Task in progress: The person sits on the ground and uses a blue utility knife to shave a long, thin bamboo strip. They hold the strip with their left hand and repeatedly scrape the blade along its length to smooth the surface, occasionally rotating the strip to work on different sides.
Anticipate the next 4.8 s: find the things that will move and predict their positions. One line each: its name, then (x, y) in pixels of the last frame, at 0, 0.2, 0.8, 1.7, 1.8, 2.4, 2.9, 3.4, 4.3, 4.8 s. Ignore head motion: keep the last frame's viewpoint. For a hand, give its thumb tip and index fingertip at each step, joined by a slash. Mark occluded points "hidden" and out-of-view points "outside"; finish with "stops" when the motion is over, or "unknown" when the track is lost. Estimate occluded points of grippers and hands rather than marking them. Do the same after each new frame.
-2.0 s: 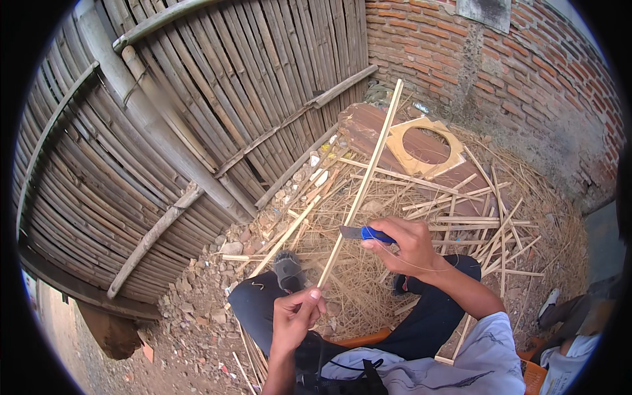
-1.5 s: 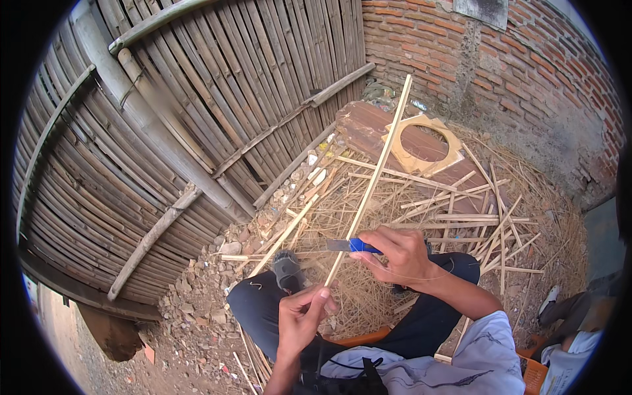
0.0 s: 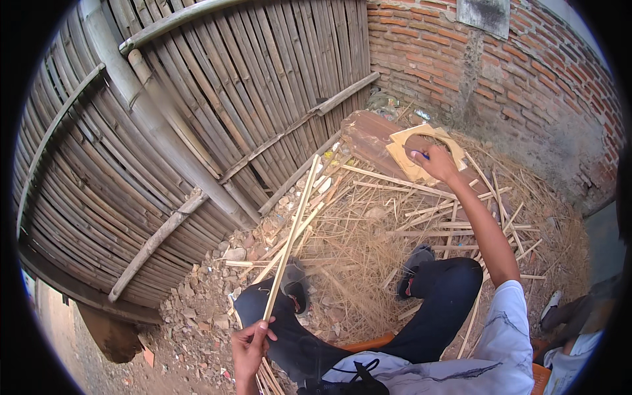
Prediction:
long thin bamboo strip: (291, 239) (276, 220) (351, 232) (368, 215) (373, 212) (382, 205) (380, 212) (368, 231) (367, 223) (375, 217)
blue utility knife: (425, 155) (405, 233) (413, 185) (405, 231) (385, 253) (370, 266) (384, 249) (405, 207) (378, 251) (369, 267)
left hand: (264, 322)/(275, 322) (253, 309)/(264, 308) (287, 314)/(299, 315) (327, 293)/(332, 292) (330, 289)/(335, 288) (344, 285)/(349, 284) (339, 293)/(345, 296) (329, 306)/(336, 309) (327, 300)/(335, 303) (336, 299)/(335, 285)
right hand: (416, 160)/(422, 158) (403, 241)/(407, 231) (395, 186)/(384, 178) (398, 239)/(397, 230) (379, 261)/(386, 248) (363, 278)/(372, 261) (378, 259)/(388, 245) (399, 213)/(406, 202) (372, 261)/(380, 245) (363, 277)/(372, 260)

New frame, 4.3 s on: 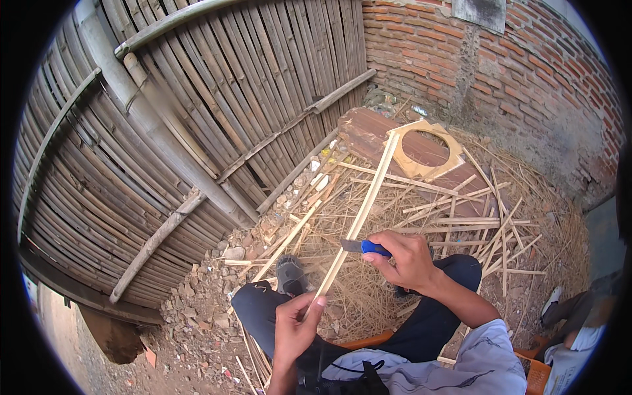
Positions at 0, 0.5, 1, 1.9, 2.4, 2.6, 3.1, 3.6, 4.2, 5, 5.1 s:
long thin bamboo strip: (359, 220) (367, 213) (370, 213) (376, 219) (372, 232) (366, 248) (356, 230) (368, 227) (345, 248) (361, 238) (361, 245)
blue utility knife: (370, 248) (361, 263) (370, 251) (367, 268) (383, 245) (412, 202) (386, 238) (377, 247) (425, 179) (387, 226) (403, 206)
left hand: (321, 298)/(329, 301) (329, 297)/(329, 283) (334, 298)/(330, 282) (341, 300)/(332, 285) (335, 309)/(331, 295) (328, 318)/(326, 305) (323, 307)/(324, 296) (335, 305)/(334, 292) (309, 318)/(316, 312) (328, 311)/(326, 302) (325, 316)/(323, 308)
right hand: (364, 258)/(372, 242) (356, 274)/(364, 257) (369, 253)/(377, 238) (362, 276)/(371, 260) (379, 247)/(387, 233) (405, 205)/(412, 197) (379, 243)/(386, 230) (366, 259)/(375, 246) (415, 181)/(418, 180) (380, 233)/(386, 222) (396, 210)/(401, 203)

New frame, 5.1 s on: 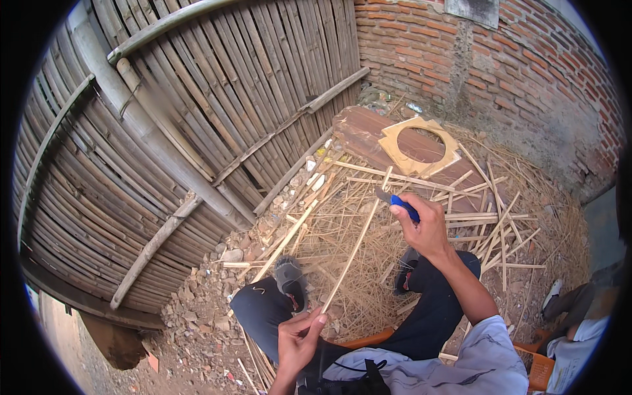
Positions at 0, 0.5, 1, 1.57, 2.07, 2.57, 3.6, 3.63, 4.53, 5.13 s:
long thin bamboo strip: (357, 244) (338, 241) (360, 224) (360, 242) (353, 243) (342, 264) (350, 246) (349, 249) (328, 265) (355, 234)
blue utility knife: (399, 203) (411, 194) (355, 261) (404, 197) (397, 213) (407, 206) (363, 260) (369, 252) (387, 228) (357, 266)
left hand: (324, 316)/(322, 308) (306, 312)/(318, 312) (325, 298)/(332, 295) (320, 314)/(325, 312) (311, 307)/(324, 313) (326, 294)/(322, 285) (331, 286)/(334, 288) (329, 288)/(333, 290) (315, 295)/(325, 299) (332, 284)/(345, 289)
right hand: (392, 207)/(397, 200) (405, 196)/(408, 195) (351, 271)/(356, 257) (397, 200)/(402, 195) (385, 216)/(386, 203) (377, 214)/(377, 215) (361, 261)/(370, 248) (365, 255)/(374, 242) (379, 234)/(386, 224) (352, 274)/(356, 261)

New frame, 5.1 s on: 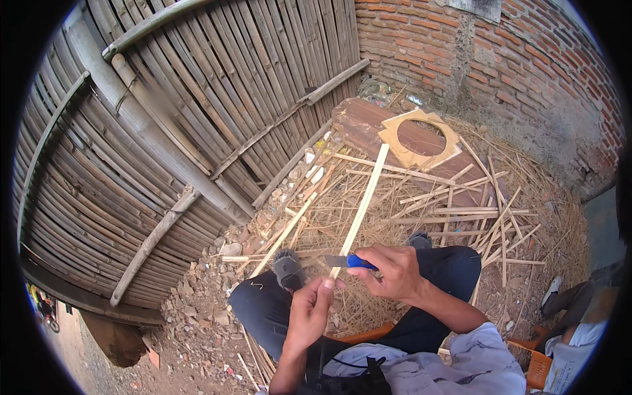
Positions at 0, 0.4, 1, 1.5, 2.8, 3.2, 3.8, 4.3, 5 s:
long thin bamboo strip: (354, 229) (351, 261) (360, 231) (355, 230) (350, 247) (333, 263) (349, 247) (323, 282) (250, 270)
blue utility knife: (355, 262) (422, 187) (361, 260) (363, 250) (376, 238) (400, 214) (363, 257) (444, 151) (361, 244)
left hand: (330, 281)/(343, 286) (320, 304)/(335, 310) (328, 279)/(340, 295) (330, 278)/(336, 292) (334, 286)/(333, 289) (325, 291)/(323, 295) (336, 283)/(334, 288) (316, 303)/(313, 310) (300, 260)/(288, 260)
right hand: (351, 270)/(355, 257) (411, 192)/(419, 183) (354, 269)/(362, 254) (362, 249)/(371, 237) (377, 232)/(385, 222) (390, 222)/(399, 211) (355, 268)/(363, 254) (432, 154)/(436, 152) (357, 253)/(357, 235)

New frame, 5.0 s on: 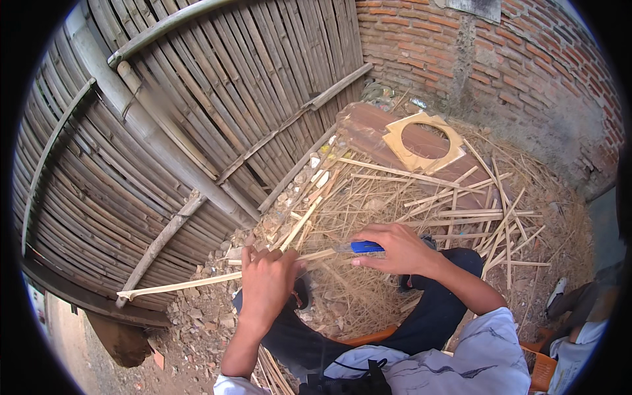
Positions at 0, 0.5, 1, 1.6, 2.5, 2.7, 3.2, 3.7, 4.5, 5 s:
long thin bamboo strip: (255, 272) (329, 139) (381, 142) (406, 134) (397, 134) (409, 137) (399, 139) (412, 151) (396, 206) (388, 218)
blue utility knife: (363, 247) (389, 233) (400, 220) (393, 232) (365, 264) (377, 254) (379, 254) (375, 257) (444, 170) (462, 135)
left hand: (303, 263)/(291, 263) (335, 253)/(303, 222) (358, 272)/(366, 268) (350, 258)/(357, 267) (368, 268)/(354, 266) (360, 268)/(352, 273) (358, 273)/(349, 275) (357, 271)/(353, 273) (328, 303)/(325, 314) (314, 310)/(309, 322)
right hand: (359, 255)/(360, 238) (366, 244)/(363, 242) (376, 226)/(370, 219) (368, 236)/(372, 222) (363, 273)/(369, 254) (372, 258)/(382, 241) (373, 261)/(381, 246) (369, 266)/(378, 252) (435, 169)/(440, 165) (457, 130)/(458, 130)

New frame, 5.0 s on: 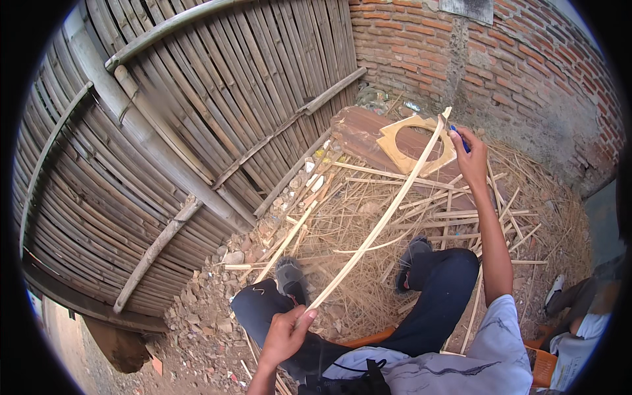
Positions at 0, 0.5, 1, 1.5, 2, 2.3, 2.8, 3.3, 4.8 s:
long thin bamboo strip: (385, 219) (323, 209) (368, 160) (391, 147) (399, 154) (412, 198) (399, 162) (399, 167) (361, 203)
blue utility knife: (457, 136) (476, 161) (394, 231) (364, 261) (370, 259) (428, 196) (369, 269) (369, 266) (451, 136)
left hand: (313, 312)/(308, 324) (283, 297)/(277, 307) (325, 275)/(337, 265) (345, 277)/(343, 261) (349, 285)/(344, 266) (344, 306)/(343, 290) (348, 290)/(345, 274) (349, 288)/(340, 272) (293, 308)/(295, 298)
right hand: (452, 131)/(453, 131) (473, 167)/(479, 153) (389, 237)/(395, 223) (358, 271)/(366, 255) (367, 265)/(376, 251) (420, 202)/(428, 194) (361, 278)/(370, 263) (362, 275)/(371, 260) (450, 137)/(448, 142)

